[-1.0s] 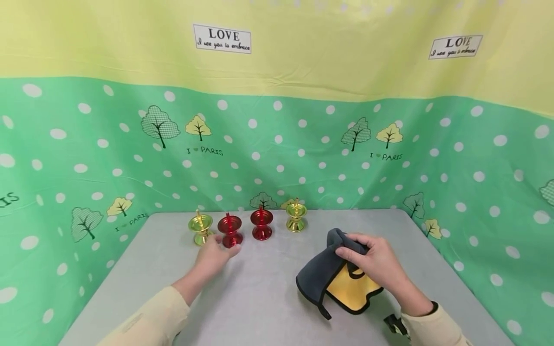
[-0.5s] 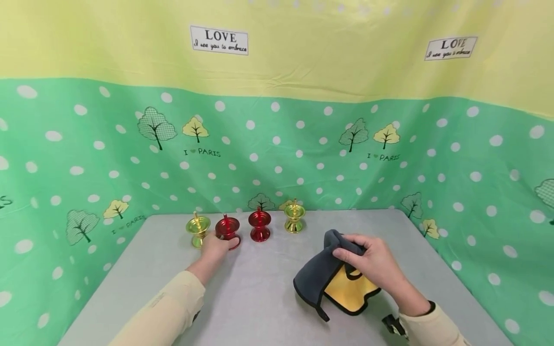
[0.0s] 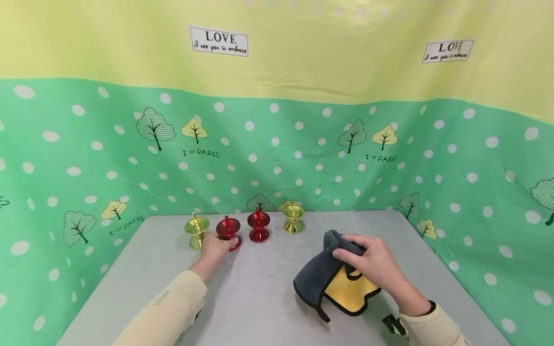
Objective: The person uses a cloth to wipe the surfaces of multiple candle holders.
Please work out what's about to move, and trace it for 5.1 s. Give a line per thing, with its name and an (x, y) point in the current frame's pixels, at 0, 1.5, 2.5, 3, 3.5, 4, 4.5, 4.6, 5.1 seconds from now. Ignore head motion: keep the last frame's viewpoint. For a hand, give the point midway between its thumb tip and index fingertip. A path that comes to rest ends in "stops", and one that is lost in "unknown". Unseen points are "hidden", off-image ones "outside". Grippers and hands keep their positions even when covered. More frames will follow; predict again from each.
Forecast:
red metal candle holder: (229, 231) (248, 236) (266, 258) (273, 258) (255, 250) (271, 255) (269, 268) (270, 270) (272, 253)
gray and yellow cloth: (333, 275) (327, 279) (312, 274) (324, 244) (338, 229) (285, 285) (294, 287) (293, 284) (294, 258)
left hand: (226, 241) (247, 241) (271, 252) (282, 264) (259, 249) (277, 249) (279, 257) (278, 262) (282, 252)
right hand: (332, 250) (326, 251) (303, 254) (277, 253) (331, 221) (280, 259) (284, 265) (286, 264) (284, 258)

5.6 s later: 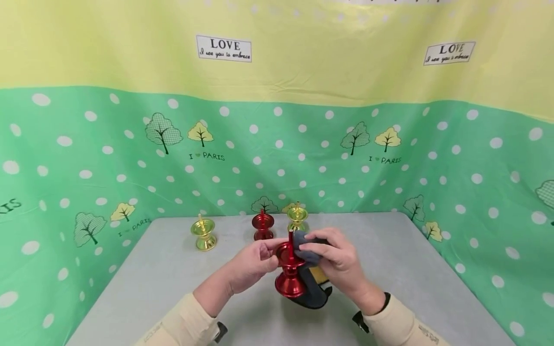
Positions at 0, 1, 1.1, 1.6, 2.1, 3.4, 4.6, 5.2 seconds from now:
red metal candle holder: (290, 266) (274, 267) (276, 268) (274, 249) (276, 247) (283, 272) (279, 249) (275, 250)
gray and yellow cloth: (312, 272) (301, 273) (306, 267) (289, 275) (290, 277) (315, 283) (323, 275) (306, 279)
left hand: (289, 250) (277, 254) (277, 255) (276, 242) (279, 241) (282, 260) (280, 245) (275, 241)
right hand: (304, 249) (294, 248) (301, 244) (282, 261) (285, 255) (290, 255) (300, 243) (288, 251)

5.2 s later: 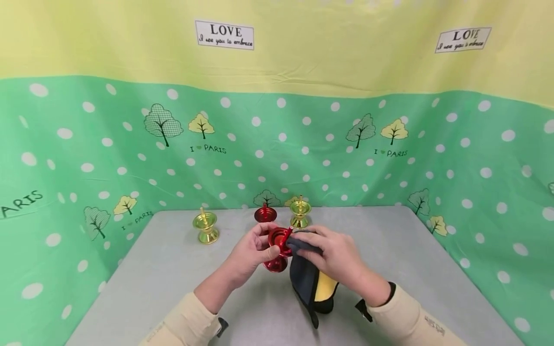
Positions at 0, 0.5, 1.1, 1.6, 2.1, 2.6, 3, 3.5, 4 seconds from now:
red metal candle holder: (279, 247) (277, 252) (278, 252) (283, 259) (276, 251) (280, 263) (280, 261) (276, 248) (274, 246)
gray and yellow cloth: (311, 277) (303, 288) (306, 285) (314, 279) (303, 288) (305, 277) (303, 277) (295, 268) (295, 266)
left hand: (279, 238) (282, 243) (285, 248) (286, 253) (277, 247) (283, 248) (279, 244) (276, 236) (277, 238)
right hand: (292, 248) (284, 258) (290, 252) (298, 248) (282, 257) (286, 252) (289, 248) (283, 238) (288, 238)

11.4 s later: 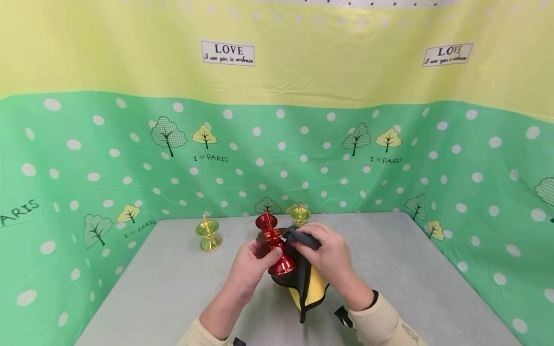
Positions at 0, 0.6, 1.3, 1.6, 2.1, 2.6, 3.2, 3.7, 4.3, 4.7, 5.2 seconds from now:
red metal candle holder: (276, 250) (272, 261) (267, 262) (265, 261) (266, 262) (268, 263) (268, 264) (265, 263) (263, 266) stops
gray and yellow cloth: (304, 272) (313, 293) (300, 299) (298, 300) (299, 294) (302, 290) (301, 291) (299, 297) (295, 296) (295, 294) (288, 305)
left hand: (279, 245) (270, 257) (268, 261) (267, 261) (269, 262) (268, 261) (270, 261) (263, 259) (263, 258) (257, 256) (261, 259)
right hand: (293, 241) (297, 265) (280, 275) (275, 279) (279, 273) (285, 264) (285, 266) (278, 274) (276, 272) (278, 270) (269, 279)

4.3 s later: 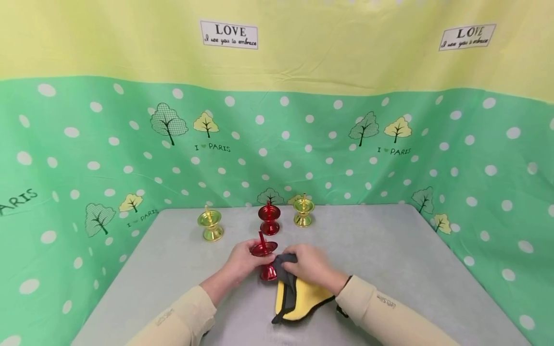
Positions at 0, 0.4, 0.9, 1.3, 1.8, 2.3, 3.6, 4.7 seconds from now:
red metal candle holder: (266, 259) (263, 256) (263, 260) (263, 256) (267, 259) (263, 257) (268, 261) (215, 248)
gray and yellow cloth: (297, 289) (298, 288) (290, 298) (295, 289) (293, 298) (298, 288) (294, 293) (309, 282)
left hand: (265, 251) (259, 249) (264, 252) (263, 251) (268, 253) (260, 250) (268, 258) (205, 248)
right hand: (279, 265) (281, 263) (271, 272) (278, 263) (274, 275) (281, 265) (282, 270) (305, 250)

